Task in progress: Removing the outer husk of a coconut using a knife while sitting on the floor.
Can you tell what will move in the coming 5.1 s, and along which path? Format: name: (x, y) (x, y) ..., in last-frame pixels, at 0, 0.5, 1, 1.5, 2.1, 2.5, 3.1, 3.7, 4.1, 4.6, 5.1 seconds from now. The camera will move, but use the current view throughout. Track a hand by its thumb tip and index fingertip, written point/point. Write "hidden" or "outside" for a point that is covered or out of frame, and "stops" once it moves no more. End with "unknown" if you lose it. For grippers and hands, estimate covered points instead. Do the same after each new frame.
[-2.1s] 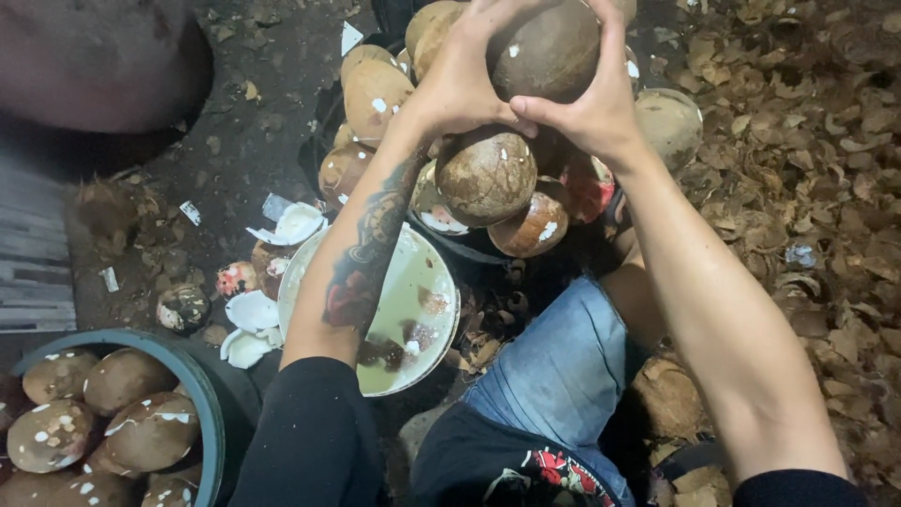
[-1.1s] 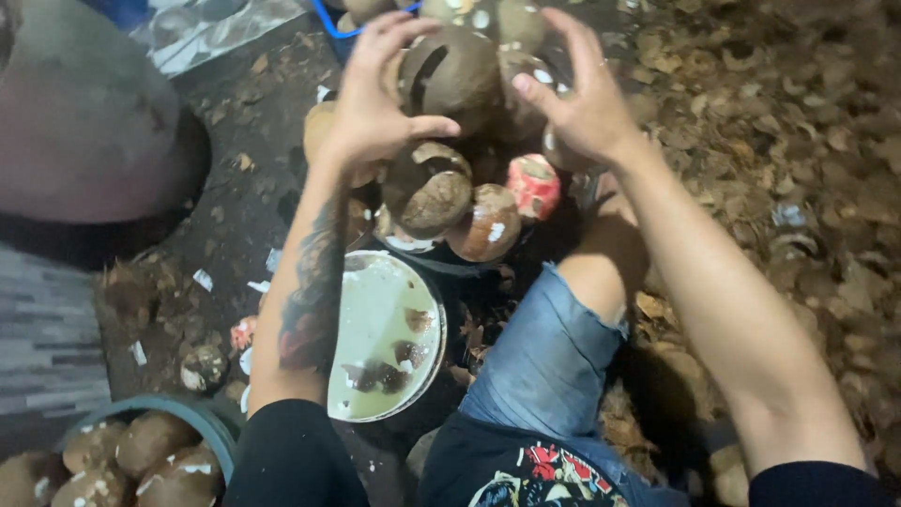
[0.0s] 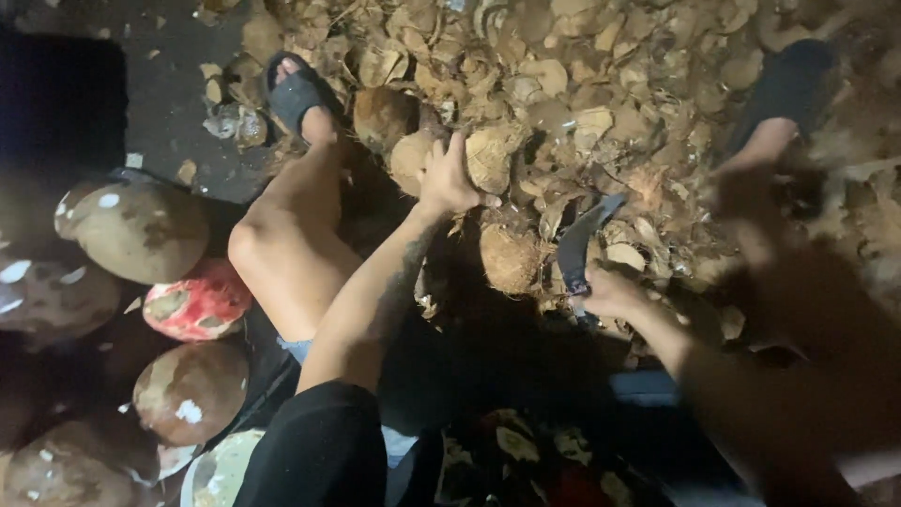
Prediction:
light tan fibrous coconut: (487, 159) (456, 140) (475, 193) (476, 219) (493, 239) (507, 229) (494, 232) (476, 210) (508, 223) (511, 218) (522, 227)
curved dark knife: (574, 253) (566, 240) (577, 220) (580, 216) (594, 209) stops
left hand: (497, 209)/(465, 138) (471, 163)/(434, 118) (471, 162)/(479, 150) (493, 224)/(478, 183) (504, 252)/(480, 204) (523, 263)/(511, 186) (502, 201)/(489, 185) (448, 171)/(450, 183) (497, 183)/(496, 184) (533, 261)/(519, 177) (535, 264)/(534, 187)
right hand: (572, 305)/(586, 283) (560, 295)/(573, 262) (584, 265)/(580, 238) (579, 258)/(587, 237) (521, 210)/(537, 211) (511, 201)/(524, 217) (586, 201)/(586, 184) (543, 308)/(549, 314) (574, 207)/(567, 192) (521, 224)/(529, 197) (530, 206)/(535, 212)

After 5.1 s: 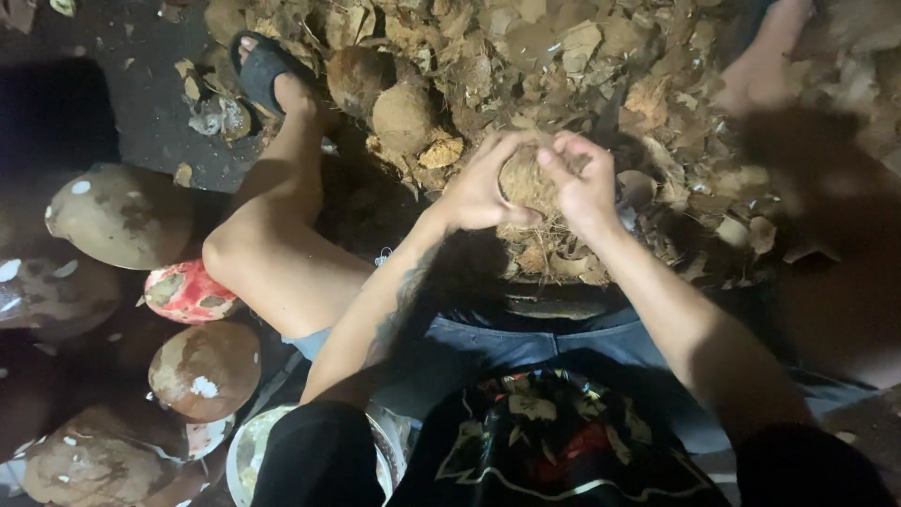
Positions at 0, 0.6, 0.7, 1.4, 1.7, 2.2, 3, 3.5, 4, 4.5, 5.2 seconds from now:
light tan fibrous coconut: (529, 179) (525, 169) (529, 174) (501, 207) (497, 213) (504, 209) (517, 205) (509, 191) (465, 167) (458, 158) (508, 179)
left hand: (544, 223)/(542, 133) (552, 215)/(530, 138) (552, 211)/(530, 141) (493, 241)/(513, 167) (502, 217)/(498, 163) (507, 200)/(510, 162) (538, 211)/(544, 209) (510, 219)/(502, 167) (475, 136)/(456, 110) (446, 119)/(437, 105) (501, 146)/(486, 125)
right hand: (537, 154)/(543, 162) (546, 139)/(547, 154) (548, 134)/(549, 152) (502, 210)/(507, 164) (522, 191)/(531, 178) (515, 173)/(522, 158) (625, 106)/(621, 118) (665, 91)/(643, 104) (539, 204)/(534, 197) (642, 197)/(642, 195) (511, 178)/(513, 169)

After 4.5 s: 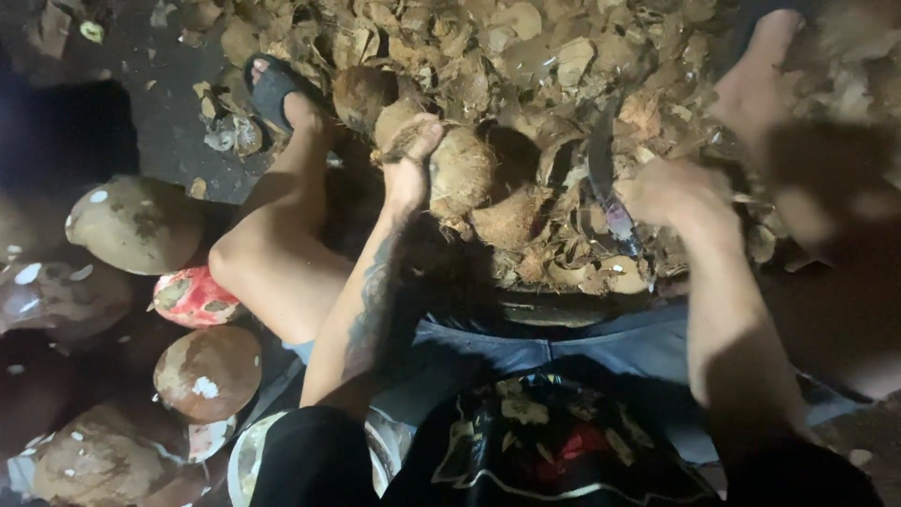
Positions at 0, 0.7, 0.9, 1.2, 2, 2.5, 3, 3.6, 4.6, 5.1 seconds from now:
light tan fibrous coconut: (458, 169) (507, 188) (508, 184) (499, 186) (493, 187) (492, 184) (477, 175) (468, 185) (468, 179) (468, 175)
left hand: (445, 132)/(437, 119) (499, 156)/(484, 137) (500, 157)/(487, 137) (479, 155)/(470, 139) (468, 146)/(465, 130) (468, 138)/(460, 145) (455, 134)/(465, 125) (446, 140)/(451, 134) (443, 141)/(457, 134) (465, 146)/(462, 144)
right hand: (642, 203)/(643, 200) (511, 187)/(511, 178) (562, 145)/(564, 142) (588, 145)/(589, 129) (503, 170)/(515, 157) (528, 180)/(539, 160) (590, 259)/(593, 271) (569, 262)/(572, 270) (851, 90)/(843, 96) unknown

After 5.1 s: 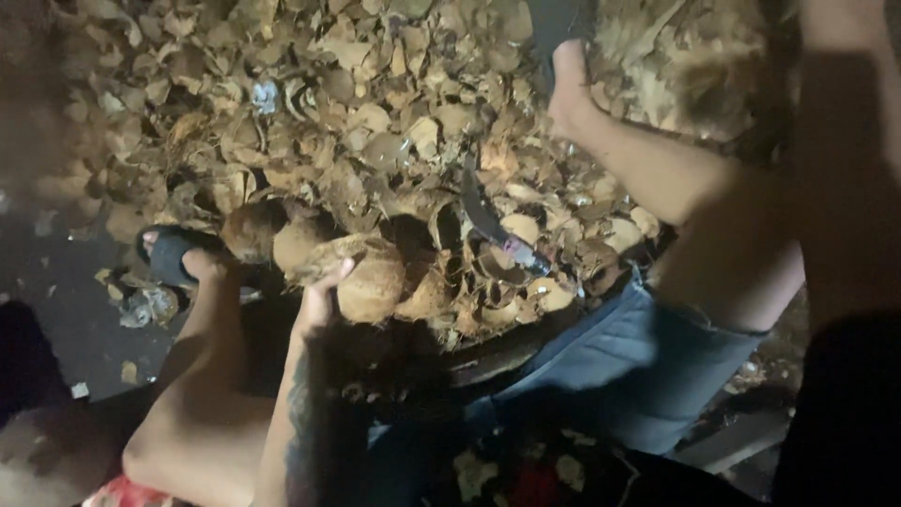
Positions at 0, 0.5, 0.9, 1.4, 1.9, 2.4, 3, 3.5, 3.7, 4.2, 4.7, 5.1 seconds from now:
light tan fibrous coconut: (366, 279) (357, 272) (405, 262) (406, 271) (403, 272) (412, 272) (407, 274) (407, 272) (392, 283) (402, 294) (406, 306) (413, 293)
long tuft of coconut husk: hidden hidden hidden hidden hidden (425, 199) (414, 228) (432, 213) (406, 234) (431, 227) (413, 247) (467, 212)
left hand: (349, 258)/(353, 252) (397, 301)/(374, 253) (411, 287)/(389, 232) (427, 310)/(389, 245) (426, 311)/(380, 242) (431, 311)/(385, 251) (429, 308)/(383, 249) (426, 310)/(377, 244) (421, 320)/(367, 245) (423, 341)/(399, 261) (412, 342)/(407, 272) (419, 350)/(413, 250)

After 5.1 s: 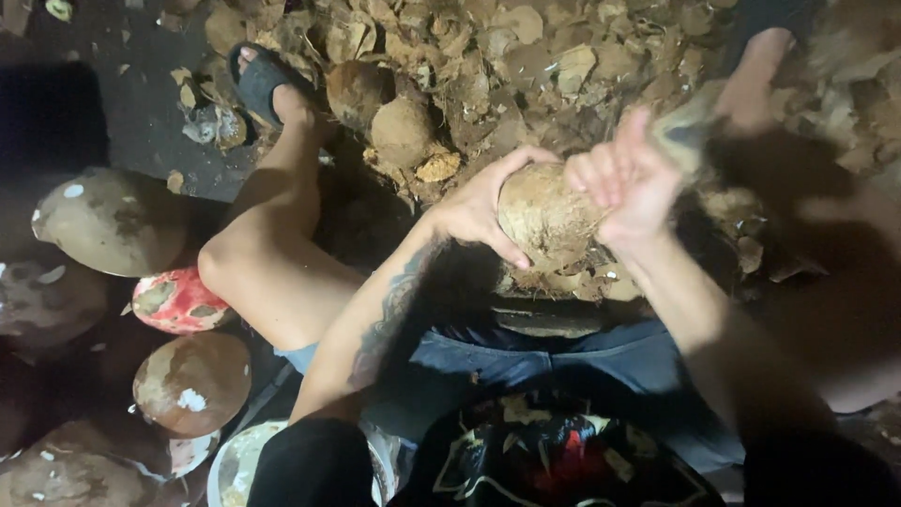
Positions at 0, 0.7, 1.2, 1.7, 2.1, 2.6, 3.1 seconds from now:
light tan fibrous coconut: (546, 214) (529, 217) (541, 212) (535, 219) (513, 179) (532, 203) (521, 205)
long tuft of coconut husk: (659, 152) (605, 119) (651, 115) hidden hidden hidden hidden
small clump of husk fibers: hidden hidden hidden hidden (561, 150) (709, 59) hidden
left hand: (527, 273)/(559, 170) (527, 211)/(542, 162) (546, 227)/(553, 160) (517, 215)/(541, 155) (502, 139)/(502, 142) (528, 166)/(522, 162) (513, 180)/(504, 169)
right hand: (654, 116)/(632, 182) (569, 172)/(562, 112) (626, 100)/(606, 144) (756, 181)/(786, 171) (570, 181)/(580, 119) (754, 62)/(734, 61) (572, 166)/(570, 155)

